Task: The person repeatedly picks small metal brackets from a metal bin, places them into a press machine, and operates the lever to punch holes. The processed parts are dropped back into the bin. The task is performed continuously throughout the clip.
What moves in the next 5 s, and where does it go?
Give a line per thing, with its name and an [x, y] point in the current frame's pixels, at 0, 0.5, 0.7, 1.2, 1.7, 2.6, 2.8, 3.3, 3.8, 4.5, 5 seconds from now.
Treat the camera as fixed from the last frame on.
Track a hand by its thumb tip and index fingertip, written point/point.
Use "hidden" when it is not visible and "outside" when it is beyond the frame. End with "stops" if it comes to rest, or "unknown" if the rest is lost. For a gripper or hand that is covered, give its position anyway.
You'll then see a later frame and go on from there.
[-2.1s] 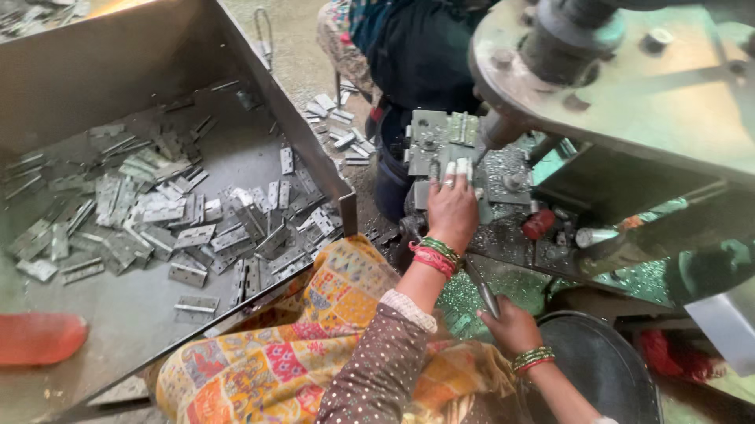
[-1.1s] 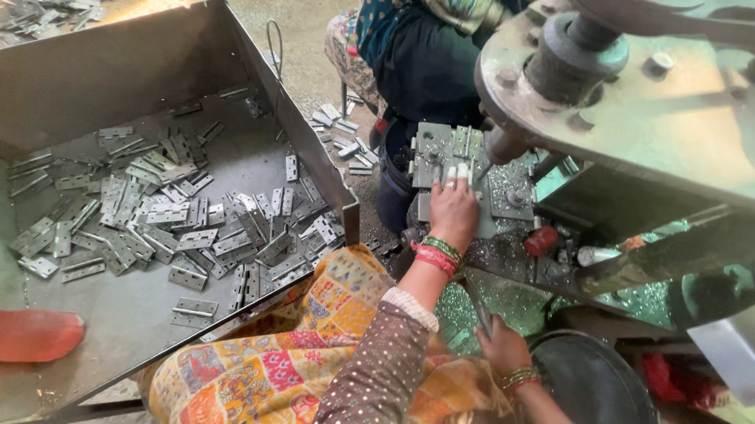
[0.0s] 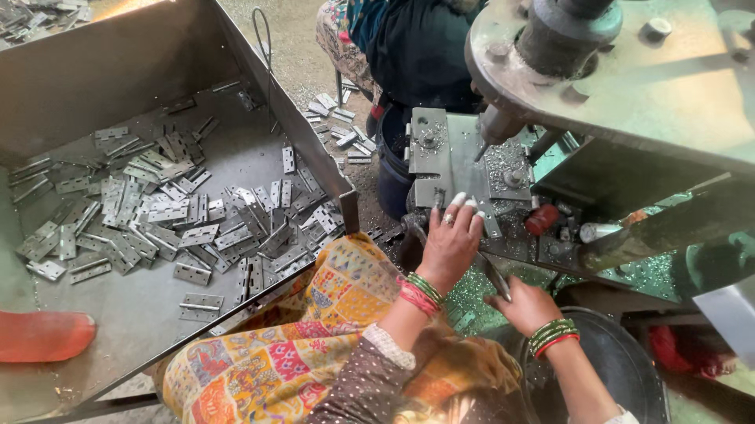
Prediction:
metal press lever handle: [491, 273] [487, 276] [484, 273] [481, 276] [478, 284] [483, 272] [477, 283] [490, 278] [477, 249] [483, 248] [478, 243]
small steel hinge: [472, 207] [456, 190] [460, 192] [464, 165] [463, 167] [459, 147] [460, 144] [420, 142] hidden hidden hidden
left hand: [474, 231]/[478, 212] [461, 203]/[451, 178] [472, 218]/[455, 194] [466, 199]/[463, 183] [464, 193]/[460, 180] [460, 180]/[458, 167] [459, 186]/[458, 177] [438, 190]/[438, 170] [283, 239]/[274, 228] [274, 233]/[273, 223] [289, 248]/[287, 234]
right hand: [484, 299]/[508, 293] [484, 301]/[507, 296] [484, 303]/[507, 297] [480, 308]/[496, 307] [476, 312]/[493, 310] [482, 306]/[502, 302] [473, 310]/[490, 305] [486, 303]/[509, 302] [498, 289]/[521, 290] [498, 287]/[521, 287] [494, 278]/[517, 264]

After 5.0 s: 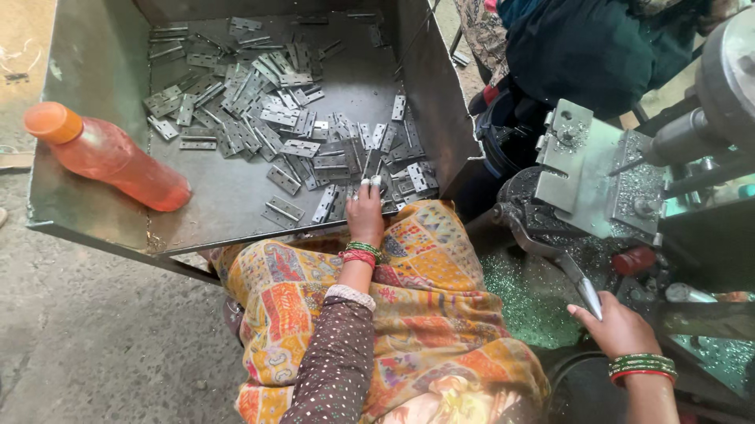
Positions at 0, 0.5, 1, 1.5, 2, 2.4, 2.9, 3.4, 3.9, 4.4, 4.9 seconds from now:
metal press lever handle: [569, 266] [570, 264] [571, 264] [568, 267] [543, 255] [543, 255] [543, 255] [543, 255] [600, 297] [597, 291] [569, 298]
small steel hinge: hidden [383, 187] [381, 195] [387, 186] [572, 308] [580, 303] [553, 281] [550, 298] [618, 245] [592, 190] [594, 182]
left hand: [372, 202]/[375, 188] [375, 201]/[376, 180] [371, 204]/[368, 190] [374, 195]/[376, 188] [534, 313]/[550, 282] [554, 323]/[565, 290] [529, 279]/[543, 260] [508, 303]/[528, 286] [608, 259]/[622, 246] [588, 215]/[586, 201] [588, 205]/[585, 196]
right hand: [572, 307]/[599, 302] [574, 307]/[602, 301] [575, 306]/[603, 299] [587, 299]/[611, 289] [578, 321]/[587, 286] [590, 308]/[603, 293] [587, 294]/[581, 279] [591, 309]/[572, 301] [577, 326]/[588, 308] [574, 320]/[594, 316] [552, 326]/[567, 330]

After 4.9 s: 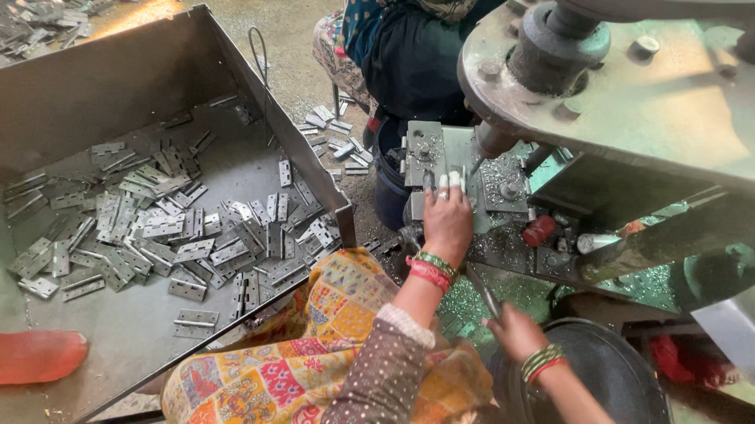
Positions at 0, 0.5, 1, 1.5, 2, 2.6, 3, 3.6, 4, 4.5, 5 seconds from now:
metal press lever handle: [481, 289] [480, 291] [482, 290] [489, 284] [486, 283] [473, 295] [475, 291] [470, 296] [477, 292] [482, 293] [466, 264]
small steel hinge: [459, 180] [459, 172] [461, 158] [477, 218] [444, 201] [459, 181] [456, 167] [454, 172] [455, 157] [443, 147] hidden
left hand: [461, 202]/[458, 195] [459, 203]/[458, 196] [462, 190]/[460, 183] [484, 235]/[487, 221] [455, 217]/[434, 198] [459, 204]/[455, 185] [458, 189]/[455, 176] [457, 203]/[453, 187] [460, 193]/[455, 180] [444, 191]/[443, 177] [287, 229]/[271, 213]
right hand: [487, 315]/[502, 312] [485, 319]/[500, 317] [483, 317]/[500, 314] [486, 310]/[505, 306] [486, 313]/[506, 312] [476, 319]/[492, 316] [483, 317]/[499, 313] [475, 321]/[490, 316] [483, 319]/[497, 316] [485, 317]/[507, 313] [496, 304]/[517, 303]

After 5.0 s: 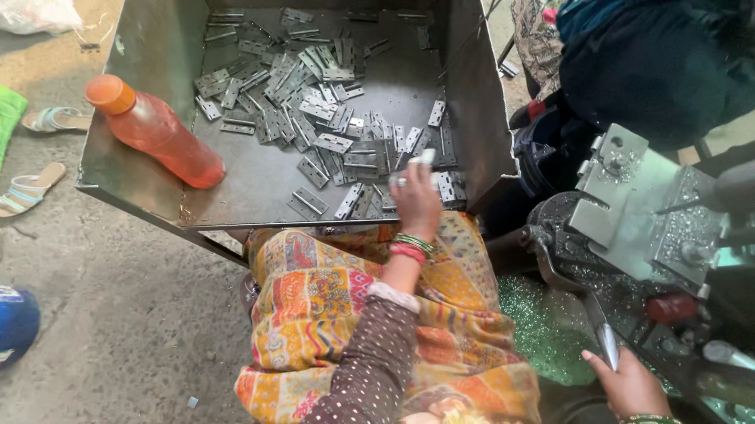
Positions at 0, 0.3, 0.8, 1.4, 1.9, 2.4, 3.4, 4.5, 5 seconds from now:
metal press lever handle: [590, 304] [595, 312] [594, 318] [590, 326] [597, 331] [568, 343] [567, 341] [610, 331] [602, 326]
small steel hinge: hidden [383, 139] [391, 168] [609, 227] [625, 234] [630, 226] [635, 208] [637, 276] [604, 223]
left hand: [428, 178]/[423, 157] [392, 163]/[385, 139] [400, 180]/[393, 154] [611, 214]/[622, 193] [623, 257]/[620, 240] [621, 249]/[630, 227] [627, 237]/[623, 225] [629, 292]/[642, 274] [628, 246]/[615, 209]
right hand: [588, 357]/[609, 368] [588, 359]/[606, 351] [584, 358]/[599, 368] [577, 354]/[601, 366] [580, 355]/[609, 369] [557, 364]/[573, 373] [558, 363]/[575, 373] [609, 345]/[636, 338] [608, 345]/[627, 338]

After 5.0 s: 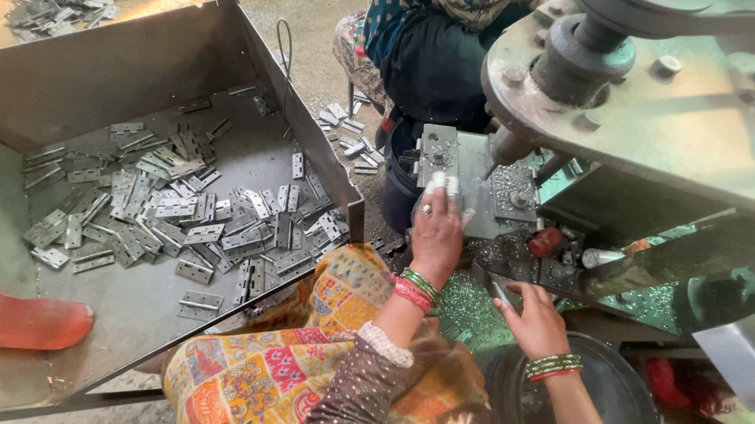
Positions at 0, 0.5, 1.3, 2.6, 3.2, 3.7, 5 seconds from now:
metal press lever handle: [491, 285] [493, 288] [483, 302] [497, 277] [497, 267] [491, 281] [492, 287]
small steel hinge: [453, 200] [476, 190] [475, 182] [474, 157] stops
small steel hinge: hidden hidden hidden hidden [250, 253] [291, 211] [474, 189]
left hand: [472, 214]/[451, 188] [485, 211]/[475, 198] [476, 211]/[472, 193] [404, 220]/[399, 202] [249, 249]/[240, 224] [293, 227]/[281, 205] [478, 212]/[472, 195]
right hand: [499, 300]/[512, 286] [495, 311]/[510, 297] [480, 328]/[494, 324] [503, 305]/[523, 297] [515, 303]/[534, 285] [497, 305]/[514, 293] [488, 313]/[511, 304]

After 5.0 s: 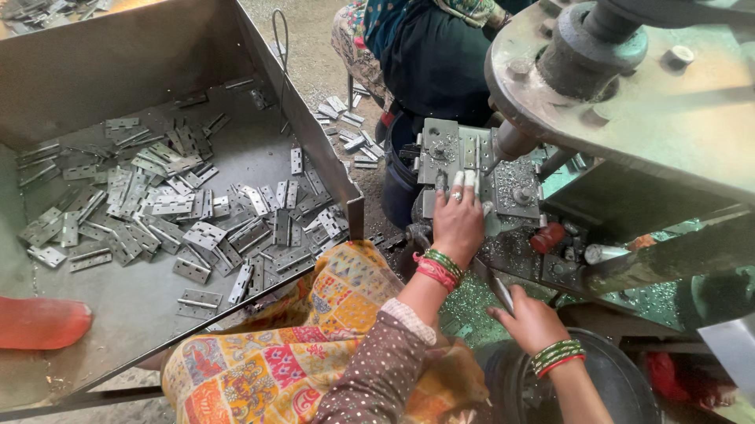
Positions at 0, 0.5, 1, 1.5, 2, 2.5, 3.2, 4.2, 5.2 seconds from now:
small steel hinge: [475, 185] [475, 184] [475, 173] [475, 168] [472, 169] [491, 200] [475, 193] [474, 178] [474, 173]
left hand: [480, 208]/[473, 191] [474, 210]/[470, 193] [478, 203]/[473, 193] [472, 205]/[472, 193] [475, 203]/[471, 198] [498, 218]/[497, 202] [483, 217]/[474, 203] [477, 200]/[474, 192] [475, 203]/[472, 197]
right hand: [491, 310]/[513, 301] [493, 317]/[512, 311] [495, 317]/[514, 317] [494, 320]/[513, 319] [493, 313]/[510, 306] [504, 295]/[521, 280] [499, 299]/[511, 287] [491, 313]/[516, 303] [489, 321]/[510, 318]

